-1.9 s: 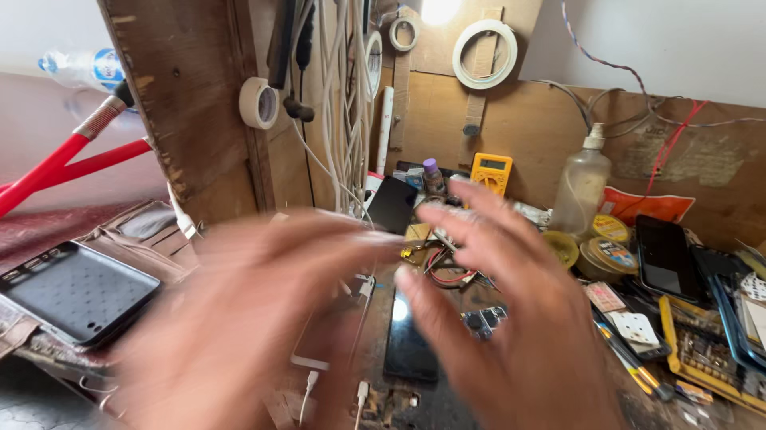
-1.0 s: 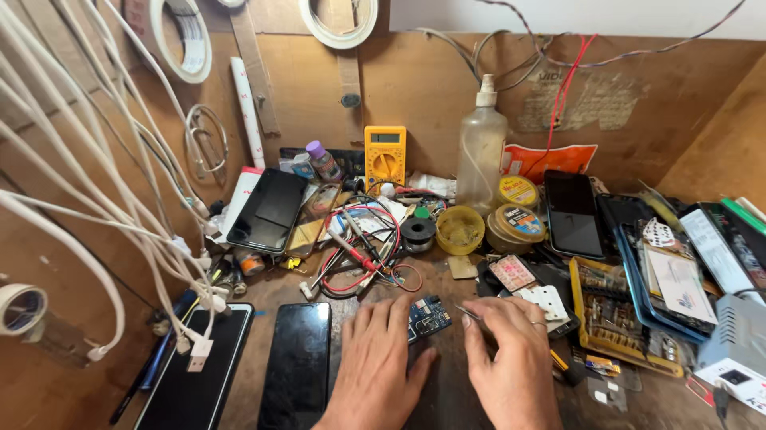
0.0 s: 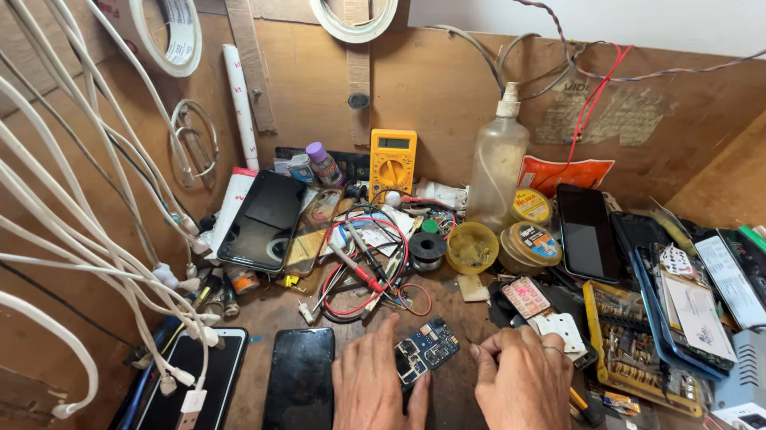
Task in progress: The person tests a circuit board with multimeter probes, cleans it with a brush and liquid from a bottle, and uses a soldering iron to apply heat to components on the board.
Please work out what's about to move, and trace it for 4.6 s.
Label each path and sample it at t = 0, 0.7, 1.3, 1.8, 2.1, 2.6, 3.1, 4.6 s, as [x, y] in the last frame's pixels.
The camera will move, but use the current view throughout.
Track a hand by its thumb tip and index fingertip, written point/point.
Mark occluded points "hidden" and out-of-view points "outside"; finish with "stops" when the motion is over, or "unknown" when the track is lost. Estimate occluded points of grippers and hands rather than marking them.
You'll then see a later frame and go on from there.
left hand: [422, 381]/[389, 315] [423, 379]/[400, 310] [433, 382]/[404, 331] [432, 379]/[406, 333] [431, 381]/[408, 332] [430, 379]/[408, 331] [431, 377]/[409, 331] [432, 380]/[411, 337]
right hand: [478, 356]/[490, 350] [505, 341]/[499, 321] [490, 366]/[489, 352] [492, 359]/[496, 350] [469, 347]/[475, 334] [468, 353]/[472, 343] [469, 354]/[471, 340] [485, 350]/[486, 341]

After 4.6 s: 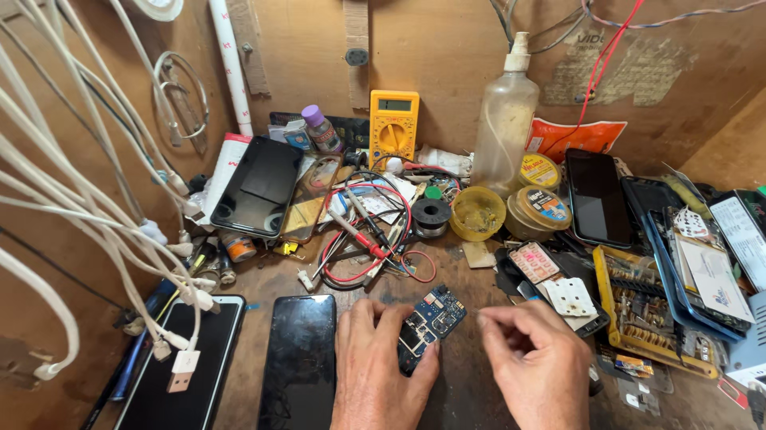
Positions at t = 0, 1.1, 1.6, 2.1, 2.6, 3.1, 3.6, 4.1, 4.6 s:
blue circuit board: [425, 324] [425, 357] stops
red multimeter probe: [358, 236] [332, 204] [421, 283] [371, 302] [371, 278] [382, 290] [390, 289] [390, 287] [384, 290]
black multimeter probe: [366, 220] [346, 187] [444, 267] [494, 269] [499, 282] [500, 294] [496, 296] [497, 298] [508, 299]
left hand: [429, 351]/[408, 308] [362, 215]/[345, 208] [440, 316]/[442, 291] [388, 314]/[387, 322] [386, 294]/[386, 282] [399, 296]/[389, 289] stops
right hand: [485, 321]/[486, 312] [495, 313]/[498, 301] [445, 301]/[440, 284] [477, 283]/[474, 300] [465, 306]/[460, 287] [462, 304]/[466, 295] [459, 304]/[462, 299] [459, 305]/[462, 300] [473, 303]/[476, 297]

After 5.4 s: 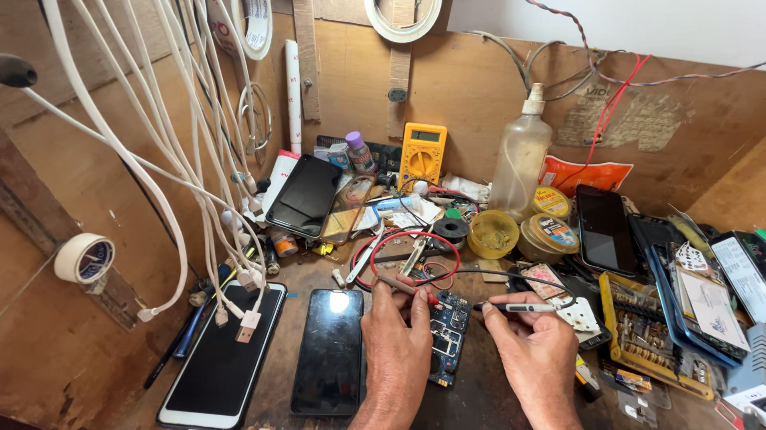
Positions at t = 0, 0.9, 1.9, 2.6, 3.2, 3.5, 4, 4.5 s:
red multimeter probe: [407, 289] [406, 289] [404, 289] [404, 290] [403, 289] [431, 292] [383, 218] [377, 223]
black multimeter probe: [518, 307] [517, 308] [519, 307] [519, 308] [530, 294] [444, 291] [388, 198] [393, 210]
left hand: [424, 291]/[413, 291] [422, 293]/[411, 293] [422, 293]/[411, 294] [421, 293]/[410, 293] [422, 292]/[413, 288] [456, 302]/[444, 300] [401, 213]/[370, 196] [468, 380]/[433, 300]
right hand: [488, 308]/[490, 305] [486, 308]/[487, 306] [489, 310]/[492, 306] [489, 311]/[492, 307] [500, 303]/[501, 294] [462, 316]/[459, 291] [490, 299]/[491, 296] [531, 296]/[534, 285]

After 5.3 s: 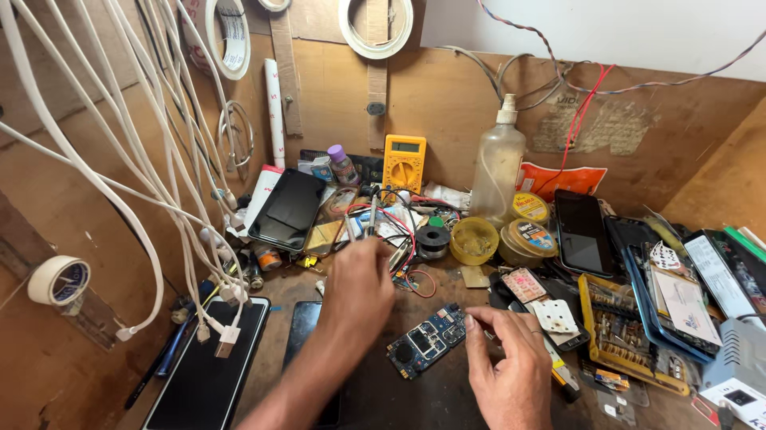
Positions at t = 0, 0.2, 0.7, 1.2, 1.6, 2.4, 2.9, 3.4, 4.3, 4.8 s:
red multimeter probe: [351, 231] [351, 231] [351, 231] [361, 212] [354, 223] [342, 241] stops
translucent plastic bottle: [497, 172] [497, 172] [497, 172] [497, 172] [497, 172] [501, 164] [506, 137] [551, 222] [461, 262] [435, 264]
white spray nozzle cap: [507, 109] [507, 109] [507, 109] [507, 109] [507, 109] [509, 109] [517, 63] [645, 217] [534, 252] [496, 255]
worn toothbrush: hidden hidden hidden hidden [399, 195] [597, 236] [626, 246] [681, 126] [471, 212] [473, 195]
left hand: [383, 258]/[384, 254] [392, 261]/[385, 253] [403, 253]/[403, 240] [387, 259]/[383, 248] [387, 221]/[381, 227] [524, 166]/[475, 148] [537, 132]/[488, 100] [551, 266]/[566, 177] [473, 312]/[480, 227] [450, 311]/[450, 230]
right hand: [471, 322]/[474, 313] [470, 320]/[473, 315] [470, 321]/[474, 316] [470, 321]/[473, 318] [470, 325]/[473, 319] [588, 270]/[562, 277] [595, 286]/[587, 286] [655, 183]/[653, 203] [483, 258]/[509, 238] [455, 262]/[469, 218]

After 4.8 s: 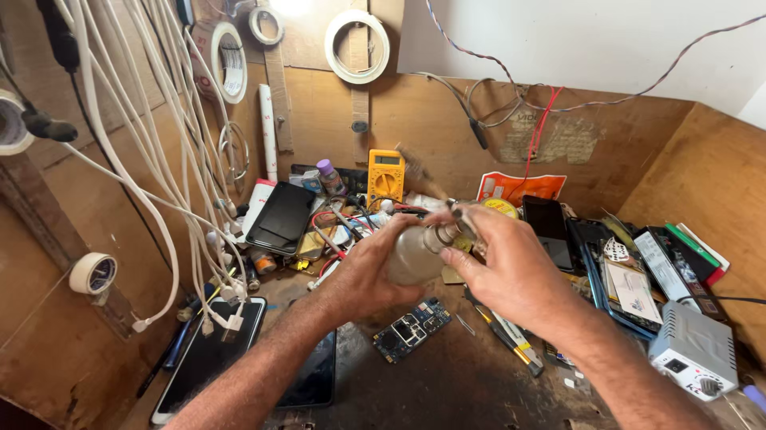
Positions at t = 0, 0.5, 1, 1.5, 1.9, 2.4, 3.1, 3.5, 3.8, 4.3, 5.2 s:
translucent plastic bottle: [413, 254] [416, 254] [423, 252] [446, 260] [445, 270] [425, 251] [419, 251] [419, 256] [427, 256] [418, 231] [413, 226]
white spray nozzle cap: [452, 234] [453, 228] [463, 224] [496, 247] [485, 269] [518, 240] [470, 299] stops
worn toothbrush: [439, 193] [458, 169] [452, 178] [504, 204] [503, 234] [557, 223] [536, 251] [533, 264] [529, 260] [509, 261] [546, 252]
left hand: [427, 293]/[425, 225] [430, 287]/[424, 222] [437, 290]/[435, 223] [450, 302]/[456, 237] [440, 299]/[456, 242] [427, 286]/[434, 226] [422, 284]/[430, 223] [423, 288]/[431, 227] [431, 289]/[440, 225] [424, 265]/[459, 212] [428, 261]/[444, 195]
right hand: [426, 247]/[437, 213] [442, 238]/[462, 229] [440, 237]/[459, 223] [472, 255]/[481, 250] [482, 259]/[486, 267] [488, 245]/[499, 232] [545, 295]/[537, 267] [560, 289]/[555, 270] [564, 280]/[545, 259] [529, 275]/[525, 258] [540, 259]/[539, 242]

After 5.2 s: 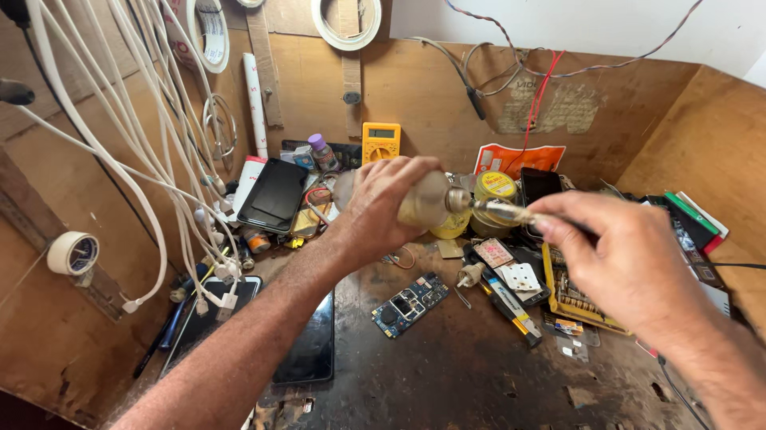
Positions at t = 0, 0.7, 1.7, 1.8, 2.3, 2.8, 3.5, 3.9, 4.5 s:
translucent plastic bottle: [407, 198] [410, 203] [397, 207] stops
white spray nozzle cap: [469, 275] [469, 275] [469, 275] [469, 275] [469, 275] [467, 270] [427, 162] [410, 162] [398, 167]
worn toothbrush: [545, 221] [525, 173] [500, 172] [494, 177] [483, 214] [470, 240] [429, 113] [394, 126] [409, 132]
left hand: [424, 235]/[438, 166] [429, 246]/[425, 172] [420, 246]/[407, 179] [419, 243]/[406, 177] [417, 241]/[402, 176] stops
right hand: [539, 229]/[537, 212] [574, 164]/[567, 159] [527, 179]/[536, 170] [527, 185]/[533, 179] [496, 244]/[493, 254] [467, 290]/[468, 261] [427, 180]/[434, 157] [399, 181]/[432, 177] [396, 188]/[404, 146]

